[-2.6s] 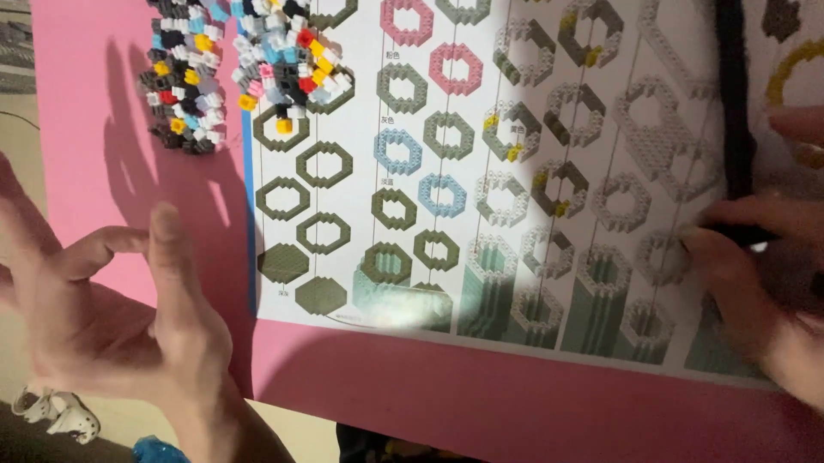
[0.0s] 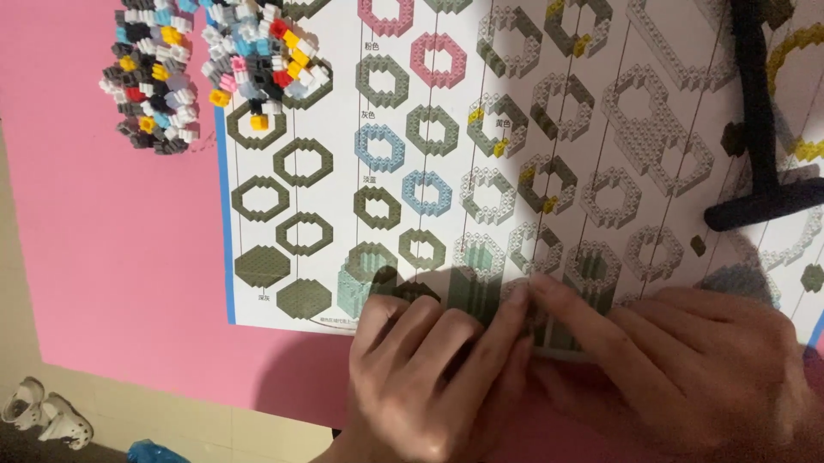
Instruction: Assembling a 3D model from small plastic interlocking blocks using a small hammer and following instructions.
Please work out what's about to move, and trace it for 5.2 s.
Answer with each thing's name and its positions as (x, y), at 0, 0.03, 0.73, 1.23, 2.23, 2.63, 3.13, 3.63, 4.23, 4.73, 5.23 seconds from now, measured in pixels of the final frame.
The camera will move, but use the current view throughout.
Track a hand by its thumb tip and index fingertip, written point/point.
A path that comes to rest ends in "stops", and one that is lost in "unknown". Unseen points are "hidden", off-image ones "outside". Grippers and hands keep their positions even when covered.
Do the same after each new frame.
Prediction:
handful of small white blocks: hidden hidden hidden hidden hidden hidden (131, 150) (150, 263) (121, 293) (82, 276) (67, 275)
left hand: (526, 322)/(522, 289) (526, 322)/(522, 290) (523, 324)/(524, 290) (467, 373)/(465, 357) (8, 208)/outside (12, 229)/outside outside/(6, 207) (153, 195)/(130, 195) (82, 243)/(80, 225) (4, 246)/(42, 173) (1, 241)/(23, 170)
right hand: (533, 344)/(537, 288) (529, 347)/(536, 287) (501, 331)/(518, 249) (522, 343)/(541, 244) (166, 117)/(143, 82) (185, 127)/(181, 74) (137, 169)/(152, 160) (106, 288)/(88, 254) (164, 71)/(170, 71) (174, 112)/(159, 85) (62, 293)/(72, 254)

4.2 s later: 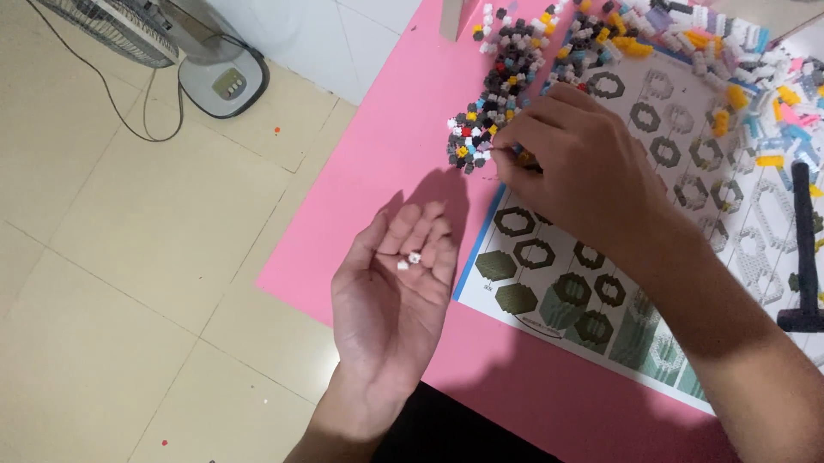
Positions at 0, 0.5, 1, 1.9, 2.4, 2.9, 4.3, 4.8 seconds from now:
handful of small white blocks: (408, 261) (410, 239) (430, 234) (429, 256) (424, 254) (418, 244) (412, 229) (420, 223)
left hand: (391, 218)/(426, 207) (377, 202)/(434, 171) (404, 200)/(459, 168) (396, 215)/(429, 191) (387, 213)/(408, 194) (392, 200)/(435, 172) (384, 197)/(426, 164) (390, 195)/(433, 163)
right hand: (504, 144)/(505, 145) (489, 165)/(485, 148) (459, 243)/(464, 223) (455, 131)/(446, 120) (449, 137)/(467, 137) (442, 125)/(479, 121) (446, 158)/(458, 157) outside/(489, 1)

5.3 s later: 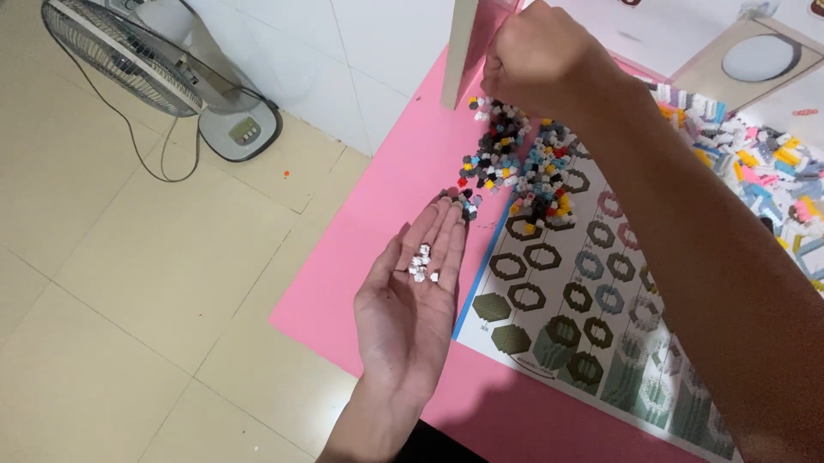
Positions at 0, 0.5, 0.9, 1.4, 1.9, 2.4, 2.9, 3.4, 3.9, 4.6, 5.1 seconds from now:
handful of small white blocks: (422, 264) (464, 292) (519, 286) (596, 278) (684, 269) (697, 291) stops
left hand: (401, 239)/(434, 214) (448, 265)/(457, 261) (578, 208)/(538, 264) (778, 223)/(720, 268) (798, 229)/(777, 300) (816, 237)/(797, 309) (679, 167)/(752, 227) (675, 181)/(662, 247) (697, 176)/(714, 239) (706, 193)/(697, 235) (707, 191)/(689, 227)
right hand: (507, 59)/(530, 83) (548, 257)/(549, 247) outside (792, 392)/(793, 415) (720, 360)/(746, 349) (707, 339)/(728, 331) (624, 364)/(678, 274) (651, 258)/(670, 278) (605, 285)/(674, 272) (661, 258)/(679, 277) (651, 259)/(681, 273)

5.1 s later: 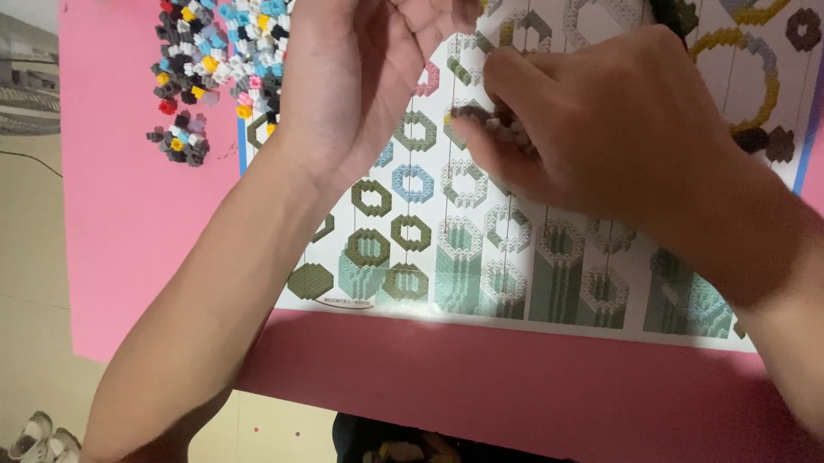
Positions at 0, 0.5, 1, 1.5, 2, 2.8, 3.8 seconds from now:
left hand: outside/(417, 46) outside outside (461, 329)/(430, 293) (466, 337)/(427, 192) (465, 324)/(434, 176) (420, 238)/(409, 148)
right hand: (475, 100)/(520, 104) outside outside outside outside outside outside

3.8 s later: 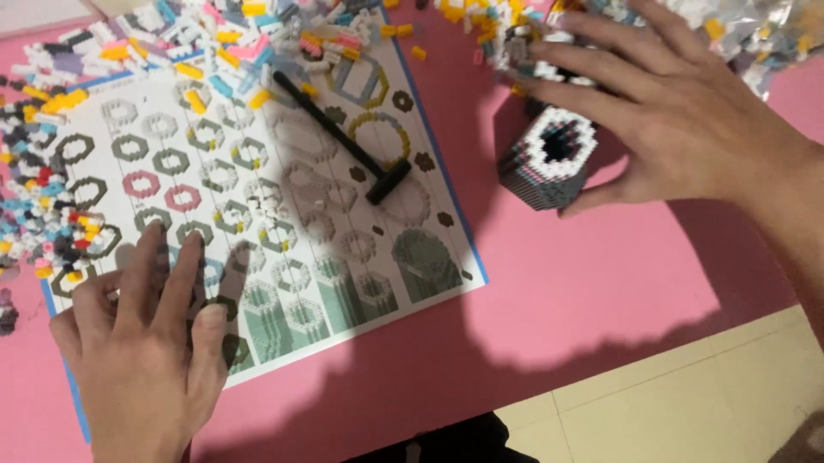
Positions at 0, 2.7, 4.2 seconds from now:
gray striped block tower model: (547, 161) (552, 245) (162, 435)
left hand: (220, 301)/(193, 241) (161, 298)/(158, 229) (304, 409)/outside
right hand: (564, 220)/(526, 86) (548, 163)/(535, 166) (232, 405)/(162, 347)

